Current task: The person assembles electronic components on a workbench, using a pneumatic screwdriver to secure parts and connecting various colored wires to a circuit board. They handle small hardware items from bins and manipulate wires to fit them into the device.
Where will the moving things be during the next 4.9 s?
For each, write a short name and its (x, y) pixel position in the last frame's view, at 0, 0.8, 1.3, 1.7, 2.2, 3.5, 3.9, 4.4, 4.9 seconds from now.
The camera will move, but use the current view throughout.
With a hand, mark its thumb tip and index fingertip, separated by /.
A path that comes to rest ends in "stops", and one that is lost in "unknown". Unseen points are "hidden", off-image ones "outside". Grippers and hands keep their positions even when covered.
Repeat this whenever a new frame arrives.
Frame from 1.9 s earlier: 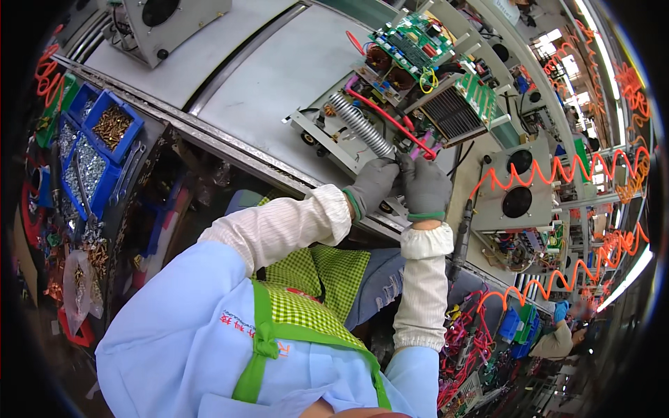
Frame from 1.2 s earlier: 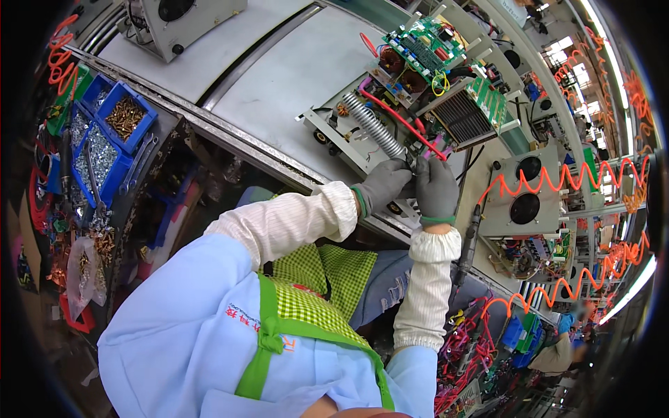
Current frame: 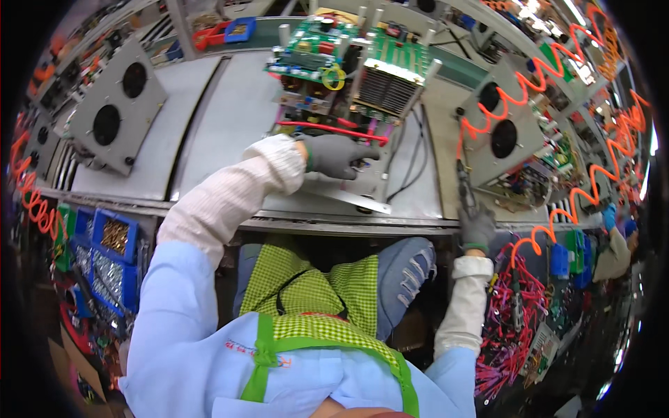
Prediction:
black pneumatic screwdriver with orange coiled hose: (467, 195) (487, 177) (459, 138) (453, 137) (432, 123) (429, 118) (434, 115) (428, 116) (426, 119)
silver open-end wrench: (141, 263) (141, 263) (141, 263) (141, 263) (141, 263) (141, 263) (141, 263) (148, 255) (149, 252)
left hand: (354, 175)/(374, 159) (357, 173)/(368, 161) (364, 179)/(377, 167) (361, 179)/(376, 167) (357, 179)/(373, 168) (367, 173)/(374, 164) (191, 204)/(188, 200) (151, 262)/(147, 258) (151, 263)/(152, 261)
right hand: (462, 212)/(481, 202) (463, 164)/(479, 125) (452, 124)/(460, 103) (448, 123)/(454, 104) (431, 112)/(428, 102) (427, 112)/(428, 93) (430, 105)/(417, 99) (424, 102)/(409, 99) (420, 104)/(416, 84)

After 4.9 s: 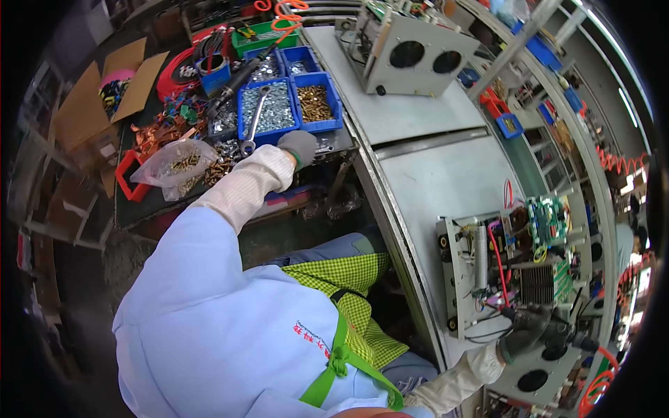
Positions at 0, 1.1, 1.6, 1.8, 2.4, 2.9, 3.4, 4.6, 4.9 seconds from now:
black pneumatic screwdriver with orange coiled hose: (547, 328) (568, 321) (567, 313) (567, 311) (565, 308) (559, 343) (493, 373) (490, 371) (481, 370)
silver open-end wrench: (316, 146) (450, 312) (448, 315) (447, 316) (449, 316) (372, 226) (296, 142) (284, 148) (276, 150)
left hand: (304, 151)/(303, 150) (465, 313)/(455, 312) (471, 311)/(458, 313) (471, 311)/(459, 315) (472, 313)/(460, 315) (436, 269)/(438, 266) (301, 144)/(297, 130) (294, 152)/(293, 141) (278, 112)/(274, 103)
right hand: (547, 317)/(553, 304) (542, 314)/(552, 305) (548, 315)/(553, 305) (548, 315)/(553, 306) (549, 316)/(554, 303) (550, 354)/(554, 352) (476, 377)/(484, 384) (475, 379)/(480, 385) (502, 380)/(509, 382)

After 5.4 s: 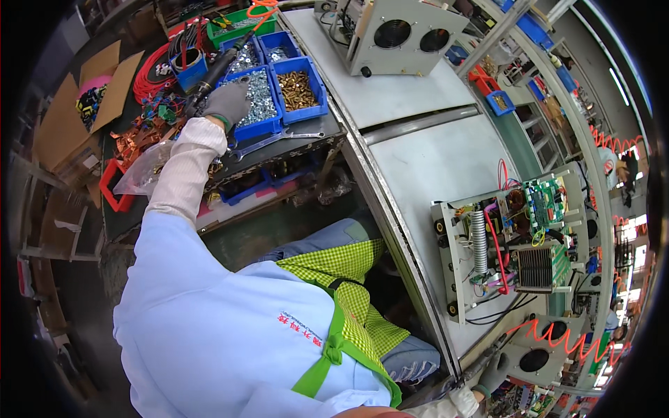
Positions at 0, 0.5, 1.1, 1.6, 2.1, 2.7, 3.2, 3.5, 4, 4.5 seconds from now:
left hand: (246, 102)/(240, 91) (244, 99)/(239, 85) (254, 95)/(256, 88) (294, 81)/(299, 80) (304, 97)/(302, 94) (344, 205)/(339, 188) (208, 99)/(205, 99) (281, 89)/(283, 85) (340, 127)/(347, 120) (344, 101)/(353, 92)
right hand: (497, 355)/(500, 355) (491, 353)/(494, 353) (455, 250)/(464, 233) (368, 223)/(374, 203) (377, 243)/(381, 227) (365, 199)/(341, 197) (358, 253)/(349, 238) (410, 281)/(396, 272) (461, 385)/(460, 372) outside

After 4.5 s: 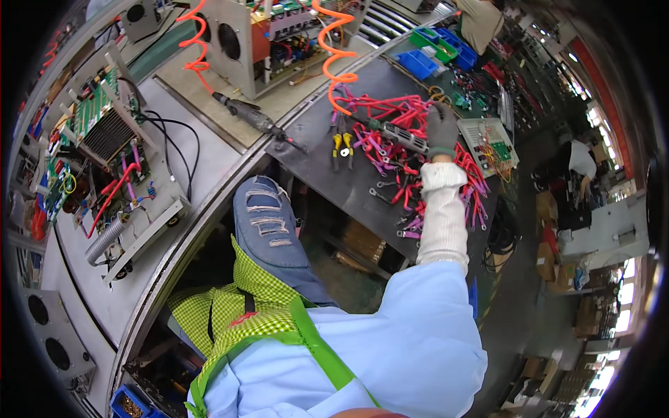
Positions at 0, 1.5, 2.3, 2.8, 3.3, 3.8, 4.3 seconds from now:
red cable with purple sleeve and ring terminal: hidden (517, 63) (114, 125) (120, 183) (128, 167) (129, 158) (139, 142)
left hand: (111, 377)/(102, 369) (155, 206)/(166, 206) (84, 166)/(110, 153) (108, 158)/(124, 179) (113, 145)/(129, 156) (113, 137)/(125, 147) (109, 125)/(124, 143)
right hand: (433, 108)/(436, 104) (491, 74)/(504, 63) (119, 134)/(124, 153) (139, 134)/(133, 132) (95, 114)/(96, 107) (107, 115)/(102, 111) (119, 118)/(102, 107)

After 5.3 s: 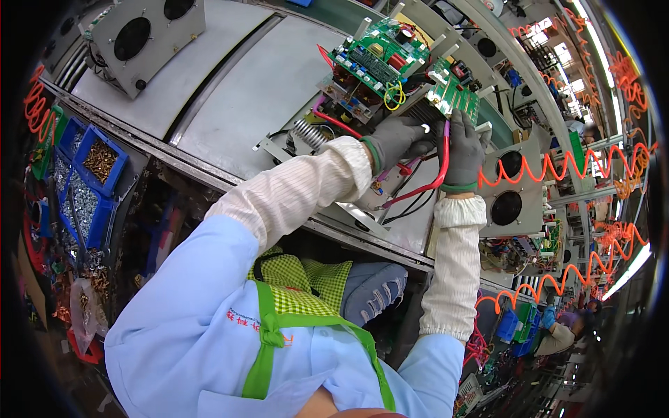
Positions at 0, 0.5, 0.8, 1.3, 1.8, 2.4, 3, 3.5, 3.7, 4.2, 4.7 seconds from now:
black pneumatic screwdriver with orange coiled hose: (454, 245) (454, 245) (454, 245) (454, 245) (454, 245) (454, 245) (454, 245) (452, 223) (494, 222) (583, 134) (565, 117)
red cable with purple sleeve and ring terminal: (440, 178) (447, 178) (427, 164) (420, 162) (422, 159) (418, 162) (402, 147) (400, 145) (406, 152) (411, 156) (413, 157)
left hand: (426, 127)/(431, 132) (429, 136)/(441, 131) (430, 134)/(444, 129) (418, 141)/(416, 136) (432, 127)/(434, 126) (443, 118)/(444, 119) (437, 129)/(439, 116) (436, 113)/(437, 114) (443, 106)/(440, 119) stops
right hand: (442, 125)/(455, 109) (445, 127)/(456, 109) (449, 127)/(456, 109) (450, 125)/(455, 110) (450, 125)/(455, 110) (451, 125)/(456, 110) (456, 156)/(473, 142) (439, 231)/(456, 231) (480, 225)/(496, 215) (570, 110)/(566, 105) (550, 94)/(554, 95)

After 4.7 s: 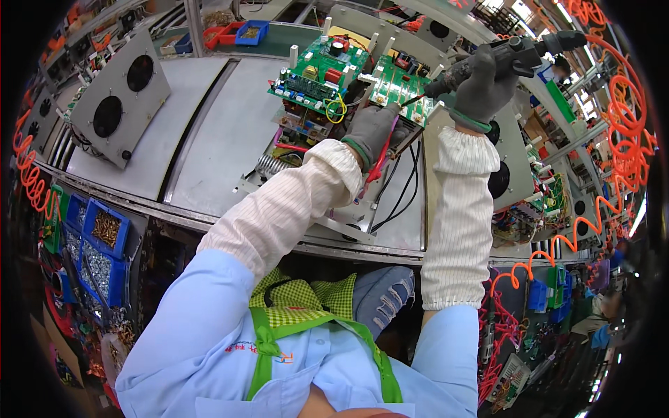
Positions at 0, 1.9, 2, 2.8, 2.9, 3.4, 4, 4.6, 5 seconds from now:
black pneumatic screwdriver with orange coiled hose: (500, 63) (461, 32) (462, 30) (456, 26) (457, 25) (461, 28) (453, 31) (486, 184) (453, 206)
red cable with purple sleeve and ring terminal: (380, 159) (385, 165) (385, 164) (393, 171) (395, 171) (395, 172) (391, 169) (393, 164) (393, 164)
left hand: (395, 104)/(399, 117) (400, 105)/(406, 116) (400, 105)/(407, 116) (399, 119)/(409, 116) (399, 119)/(409, 116) (401, 118)/(409, 120) (395, 164)/(397, 148) (251, 211)/(260, 201) (212, 238)/(212, 221)
right hand: (484, 48)/(492, 48) (448, 22)/(460, 26) (447, 22)/(459, 26) (446, 21)/(449, 25) (448, 20)/(452, 23) (450, 22)/(454, 23) (450, 21)/(453, 20) (472, 183)/(488, 164) (447, 215)/(457, 203)

